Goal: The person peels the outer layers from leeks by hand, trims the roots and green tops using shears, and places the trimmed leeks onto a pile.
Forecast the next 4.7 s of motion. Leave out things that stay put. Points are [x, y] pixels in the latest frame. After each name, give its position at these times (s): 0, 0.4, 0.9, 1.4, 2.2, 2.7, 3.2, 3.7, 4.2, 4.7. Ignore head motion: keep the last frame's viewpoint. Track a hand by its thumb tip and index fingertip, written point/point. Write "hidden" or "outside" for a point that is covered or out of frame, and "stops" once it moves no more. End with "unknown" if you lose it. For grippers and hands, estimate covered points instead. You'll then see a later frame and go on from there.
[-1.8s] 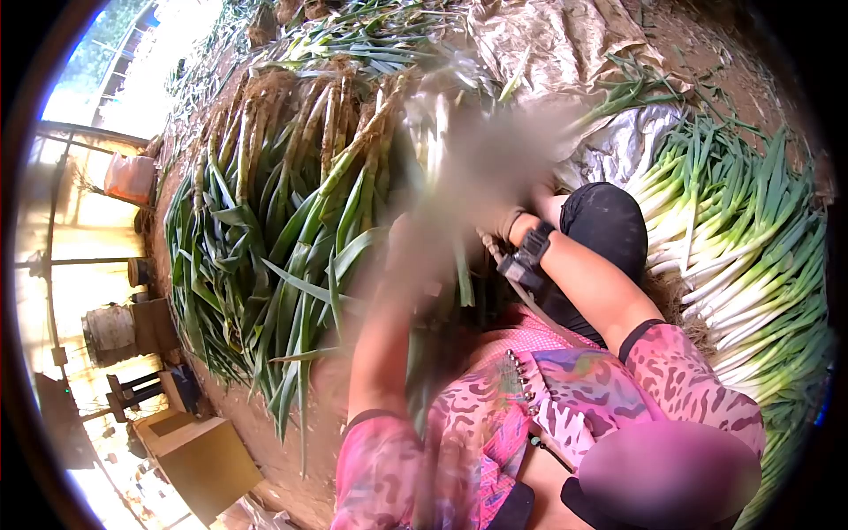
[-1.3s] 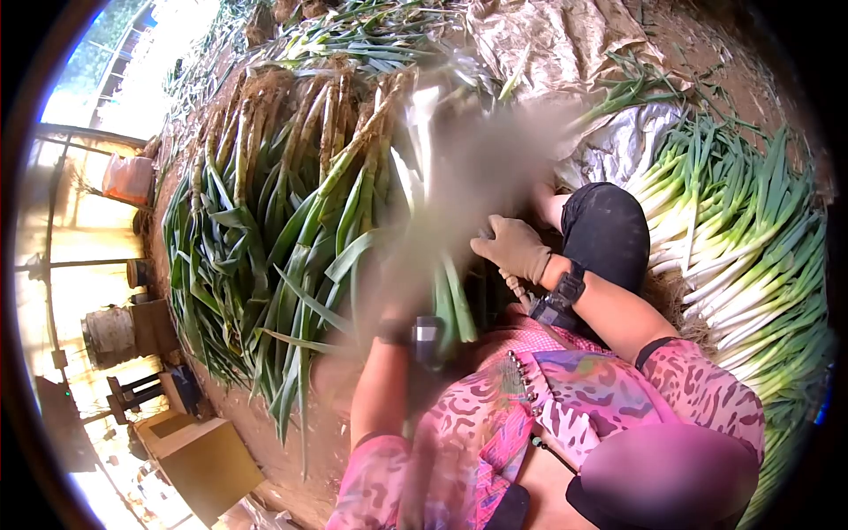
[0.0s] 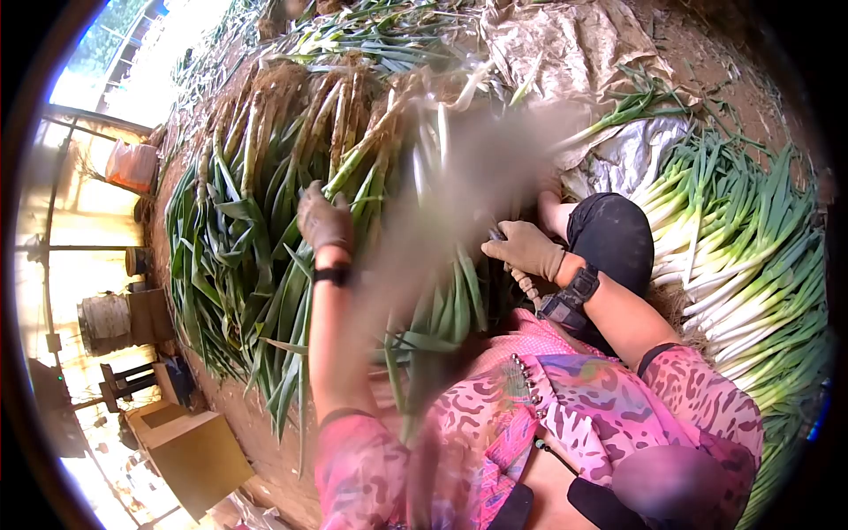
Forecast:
air nozzle with hose: [497, 236] [497, 234] [492, 259] [495, 252] [497, 216] [496, 230] [483, 247] [492, 240] [495, 255] [501, 264]
small bunch of leeks: [326, 193] [333, 209] [424, 220] [427, 220] [448, 233] [456, 238] [456, 238] [456, 238] hidden hidden
small bunch of leeks: hidden hidden [369, 196] [369, 196] [369, 196] [369, 196] [356, 200] [370, 202] [418, 217] [430, 216]
left hand: [343, 197]/[322, 186] [353, 213]/[334, 217] [462, 232]/[442, 228] [447, 232]/[447, 235] [460, 266]/[459, 264] [459, 268]/[461, 268] [375, 221]/[354, 208] [386, 229]/[362, 222] [455, 240]/[448, 205] [454, 238]/[442, 221]
right hand: [488, 246]/[503, 254] [490, 243]/[503, 245] [491, 279]/[508, 276] [486, 267]/[500, 259] [460, 180]/[476, 192] [457, 194]/[476, 207] [480, 263]/[495, 256] [484, 251]/[497, 245] [483, 271]/[499, 265] [465, 237]/[476, 232]

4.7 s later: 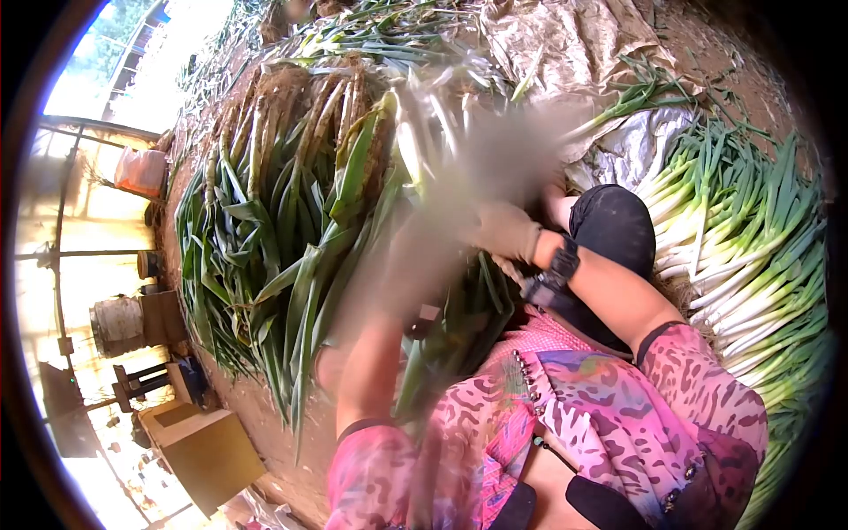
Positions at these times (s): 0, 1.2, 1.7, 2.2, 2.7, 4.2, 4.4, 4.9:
air nozzle with hose: [500, 258] [494, 237] [495, 235] [507, 258] [497, 258] [469, 233] [483, 269] [486, 243]
small bunch of leeks: [427, 212] [446, 254] stops
bunch of thick leeks: hidden [346, 206] [346, 206] [354, 192] [391, 209] [394, 212] [391, 214] [395, 205]
left hand: [452, 233]/[440, 217] [458, 280]/[441, 253] [404, 223]/[391, 217] [368, 207]/[360, 207] [393, 219]/[381, 210] [394, 210]/[382, 223] [387, 220]/[371, 221] [406, 210]/[399, 213]
right hand: [463, 232]/[475, 227] [456, 209]/[473, 210] [446, 212]/[462, 213] [473, 228]/[490, 226] [461, 233]/[471, 231] [426, 201]/[444, 212] [445, 245]/[462, 244] [451, 217]/[462, 223]

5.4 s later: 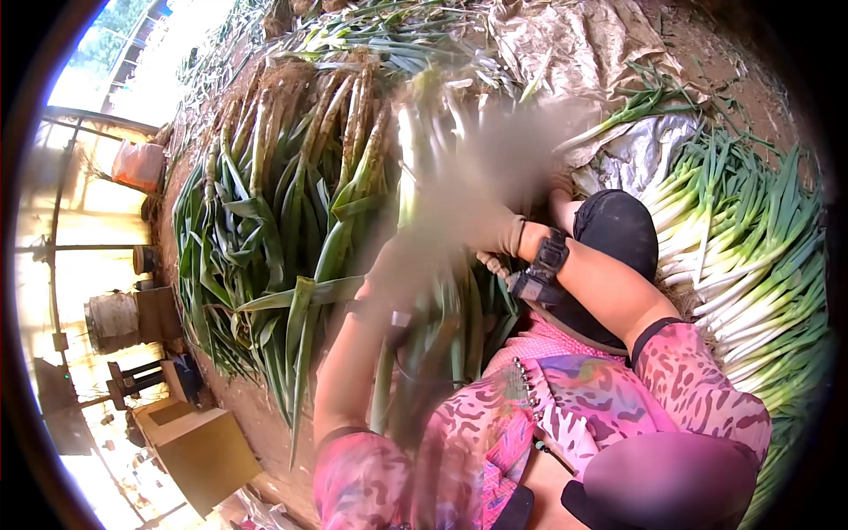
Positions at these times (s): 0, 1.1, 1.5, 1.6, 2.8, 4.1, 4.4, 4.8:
air nozzle with hose: [488, 260] [491, 222] [509, 211] [518, 208] hidden hidden hidden hidden
bunch of thick leeks: [408, 223] [412, 227] [362, 225] [338, 222] [373, 220] [411, 293] [410, 355] [416, 309]
handful of leek peelings: hidden hidden hidden hidden hidden hidden outside [522, 177]
left hand: [417, 229]/[428, 234] [426, 237]/[438, 242] [368, 227]/[375, 224] [342, 219]/[351, 221] [380, 217]/[387, 205] [457, 330]/[449, 273] [439, 364]/[431, 328] [458, 277]/[444, 240]
right hand: [445, 224]/[462, 224] [446, 181]/[465, 187] [469, 167]/[482, 168] [471, 165]/[483, 166] [392, 192]/[388, 194] [412, 52]/[413, 16] outside [441, 58]/[418, 57]

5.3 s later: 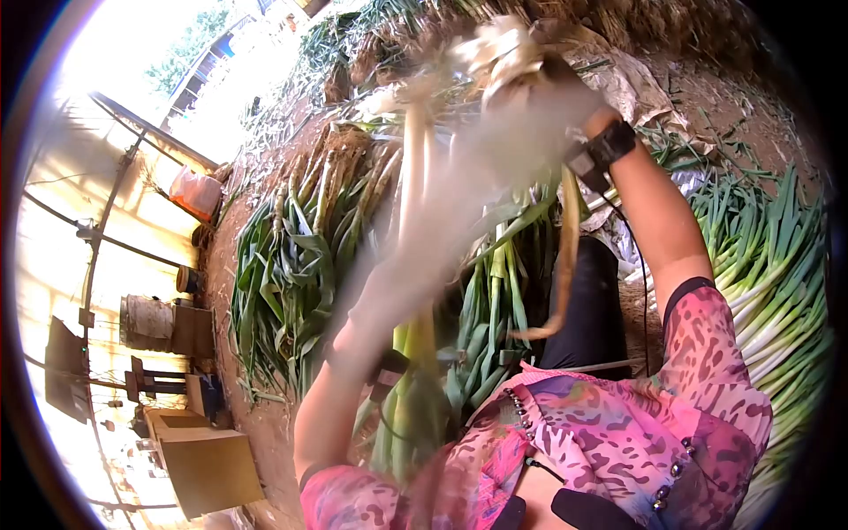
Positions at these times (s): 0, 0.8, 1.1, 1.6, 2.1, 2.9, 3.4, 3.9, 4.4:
bunch of thick leeks: [415, 285] [403, 283] [400, 287] [142, 240] [148, 215] [219, 219] [215, 238] [188, 240] [251, 224]
handful of leek peelings: [510, 56] [424, 188] [416, 210] [482, 319] [311, 92] hidden hidden hidden hidden
left hand: [442, 282]/[438, 268] [422, 261]/[422, 250] [417, 271]/[424, 259] [105, 198]/[112, 189] [109, 193]/[109, 167] [184, 184]/[191, 183] [177, 206]/[185, 201] [136, 224]/[133, 204] [208, 150]/[212, 115]
right hand: [512, 71]/[505, 70] [438, 212]/[417, 211] [430, 225]/[417, 208] [462, 313]/[456, 311] [223, 205]/[229, 177] [462, 125]/[453, 131] [335, 60]/[350, 18] [485, 308]/[488, 301] [312, 318]/[297, 256]

